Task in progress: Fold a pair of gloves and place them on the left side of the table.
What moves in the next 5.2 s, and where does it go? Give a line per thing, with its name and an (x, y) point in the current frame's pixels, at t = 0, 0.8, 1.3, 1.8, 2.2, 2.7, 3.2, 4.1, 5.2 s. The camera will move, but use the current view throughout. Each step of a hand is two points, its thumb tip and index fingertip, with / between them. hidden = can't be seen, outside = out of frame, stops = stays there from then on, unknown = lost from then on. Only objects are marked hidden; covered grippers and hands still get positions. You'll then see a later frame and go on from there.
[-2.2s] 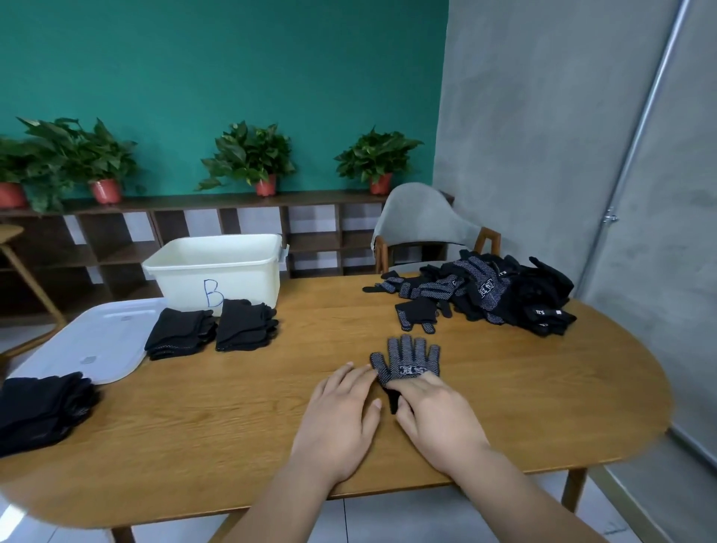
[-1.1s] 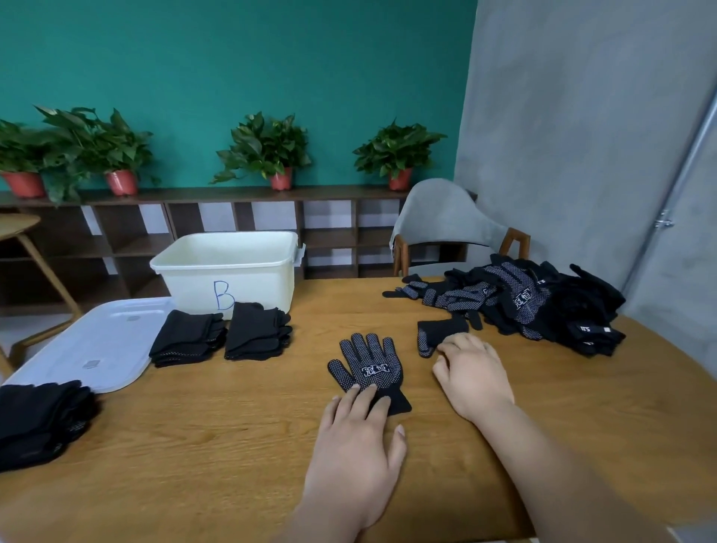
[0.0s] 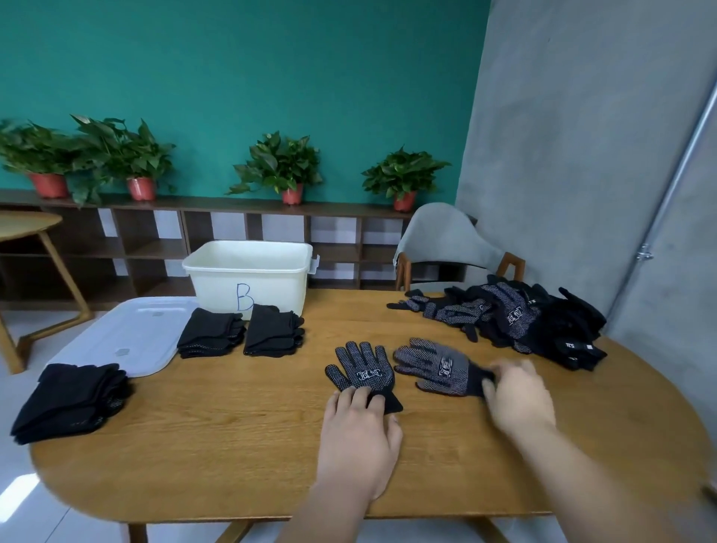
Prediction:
black glove with white grip dots: (441, 368) (458, 367) (451, 365) stops
black glove with white grip dots: (512, 310) (512, 310) (512, 310) (512, 310) (512, 310) (510, 316) (470, 368) (477, 376) (380, 371)
left hand: (393, 412)/(383, 405) (399, 413)/(387, 389) (418, 425)/(401, 382) (417, 422)/(403, 380) (418, 422)/(403, 378) (419, 421)/(402, 379) (407, 418)/(396, 385) (339, 435)/(340, 414) (331, 438)/(334, 420)
right hand: (490, 379)/(490, 368) (458, 397)/(452, 384) (493, 360)/(501, 346) (505, 348)/(523, 347) (505, 349)/(517, 345) (512, 353)/(515, 338) (471, 391)/(468, 381) (469, 401)/(470, 406) (382, 389)/(387, 395)

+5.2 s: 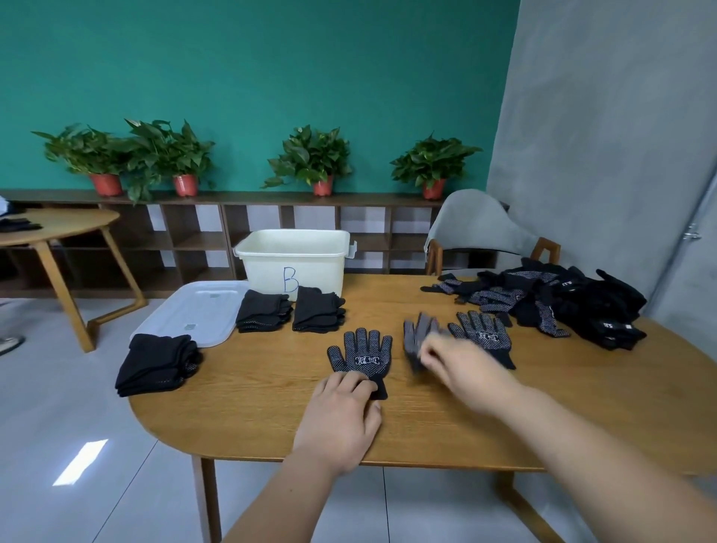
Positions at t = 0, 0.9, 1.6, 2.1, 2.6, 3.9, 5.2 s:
black glove with white grip dots: (365, 359) (365, 359) (365, 359) (365, 359) (365, 359) (365, 359) (385, 373)
black glove with white grip dots: (421, 340) (425, 357) (417, 364) (420, 363) (424, 363) (434, 346) (390, 365)
left hand: (379, 398)/(379, 385) (394, 408)/(386, 372) (380, 400)/(377, 383) (373, 401)/(375, 396) (372, 400)/(375, 394) (374, 400)/(373, 389) (378, 407)/(381, 401)
right hand: (423, 356)/(428, 362) (398, 390)/(401, 360) (426, 384)/(432, 382) (436, 387)/(456, 383) (451, 380)/(455, 381) (449, 286)/(424, 269) (401, 405)/(391, 397)

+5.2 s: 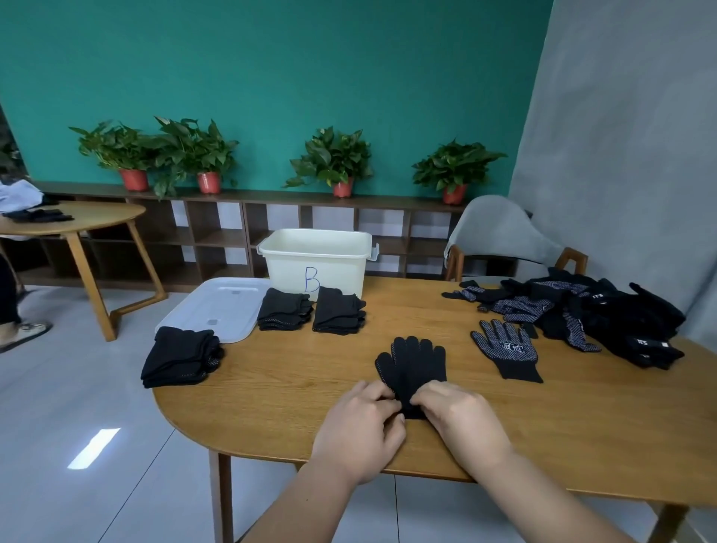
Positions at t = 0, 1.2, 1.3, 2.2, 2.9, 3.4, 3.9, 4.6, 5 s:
black glove with white grip dots: (410, 378) (396, 373) (396, 373) (396, 373) (420, 392) (419, 388) (419, 390) (440, 394) (445, 398)
black glove with white grip dots: (412, 371) (400, 362) (400, 362) (400, 362) (420, 386) (420, 382) (419, 384) (441, 388) (445, 393)
left hand: (401, 413)/(403, 407) (400, 411)/(404, 397) (400, 407)/(399, 387) (416, 415)/(399, 373) (417, 429)/(410, 419) (409, 420)/(406, 410) (410, 423)/(410, 405) (407, 415)/(406, 378) (416, 430)/(417, 393)
right hand: (423, 412)/(413, 404) (390, 364)/(399, 341) (390, 367)/(397, 342) (435, 403)/(440, 372) (431, 421)/(428, 411) (431, 428)/(431, 419) (433, 424)/(432, 415) (459, 395)/(464, 388) (462, 398)/(477, 374)

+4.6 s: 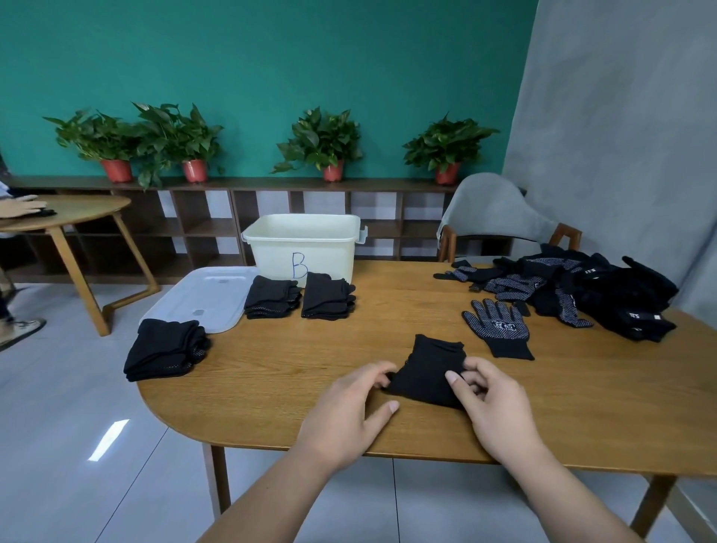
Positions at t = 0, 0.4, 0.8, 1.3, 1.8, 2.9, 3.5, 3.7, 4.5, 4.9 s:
black glove with white grip dots: (429, 376) (435, 380) (421, 376) (421, 386) (376, 370) (253, 341) stops
black glove with white grip dots: (501, 328) (501, 328) (501, 328) (501, 328) (501, 328) (501, 328) (501, 328) (501, 328) (499, 324) (464, 330)
black glove with white grip dots: (430, 369) (435, 375) (423, 372) (421, 381) (376, 366) (253, 337) stops
left hand: (395, 399)/(394, 362) (404, 412)/(406, 376) (409, 416)/(411, 371) (409, 410)/(407, 379) (377, 396)/(367, 370) (279, 372)/(255, 343) (307, 362)/(287, 328) (365, 365)/(351, 329) (457, 372)/(450, 339) (466, 379)/(465, 342)
right hand: (448, 376)/(453, 369) (452, 379)/(467, 354) (431, 379)/(434, 348) (439, 380)/(432, 367) (439, 379)/(434, 362) (433, 381)/(430, 369) (433, 379)/(430, 368) (441, 374)/(433, 366) (505, 351)/(512, 334) (484, 343)/(473, 335)

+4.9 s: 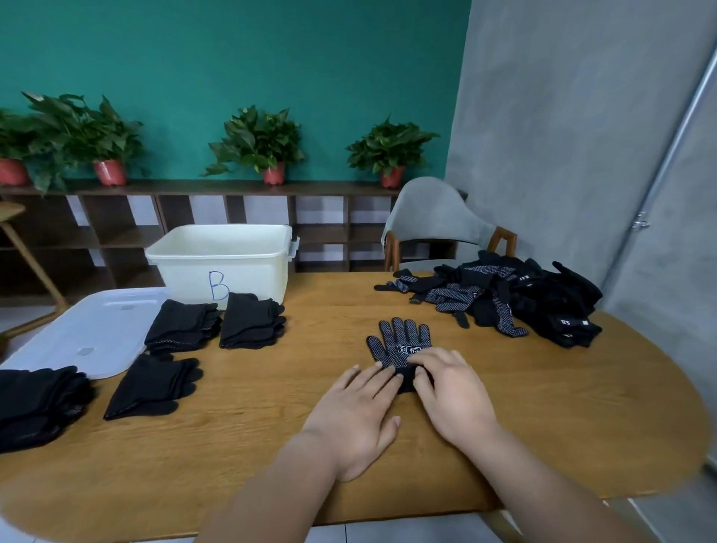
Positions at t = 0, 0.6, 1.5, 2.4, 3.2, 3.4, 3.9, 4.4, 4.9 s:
black glove with white grip dots: (402, 349) (372, 352) stops
black glove with white grip dots: hidden hidden (411, 285) (424, 313) (417, 264) (431, 327) (418, 331) stops
black glove with white grip dots: hidden hidden (415, 312) (442, 345) (442, 345) (442, 345) (458, 350) (465, 293) (421, 352)
black glove with white grip dots: (504, 317) (500, 316) (486, 318) (500, 351) stops
left hand: (401, 412)/(401, 367) (396, 390)/(391, 366) (392, 383)/(381, 351) (385, 384)/(377, 360) (381, 385)/(373, 364) (381, 385)/(372, 366) (378, 387)/(371, 370) (378, 386)/(371, 372) (378, 387)/(372, 377)
right hand: (420, 367)/(411, 357) (434, 308)/(451, 295) (398, 295)/(412, 267) (416, 323)/(424, 309) (435, 245)/(436, 234) (448, 297)/(450, 282) (463, 356)/(467, 334) (475, 270)/(475, 254) (456, 385)/(450, 371)

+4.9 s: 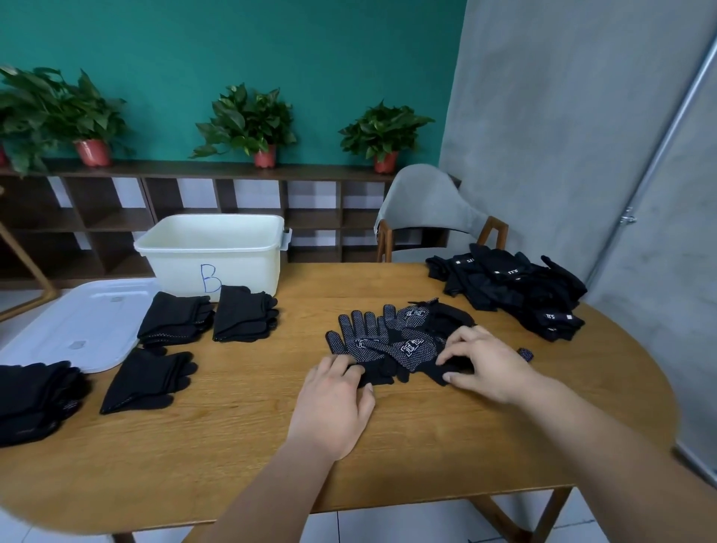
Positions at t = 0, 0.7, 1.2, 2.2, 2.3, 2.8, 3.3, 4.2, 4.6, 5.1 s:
black glove with white grip dots: (410, 354) (364, 349) (266, 383) (268, 391) (268, 394) (264, 400) (264, 400) (248, 425) (248, 433) (311, 463)
left hand: (369, 383)/(362, 371) (325, 377)/(333, 366) (260, 383)/(257, 356) (305, 407)/(296, 368) (298, 396)/(294, 364) (316, 382)/(296, 348) (305, 396)/(281, 359) (284, 445)/(289, 435) (292, 433)/(293, 441) (307, 424)/(312, 408)
right hand: (443, 379)/(437, 365) (395, 283)/(391, 294) (302, 387)/(301, 384) (330, 402)/(341, 366) (333, 400)/(343, 367) (332, 402)/(342, 365) (330, 428)/(334, 385) (354, 441)/(346, 434) (345, 444)/(343, 432) (351, 443)/(353, 441)

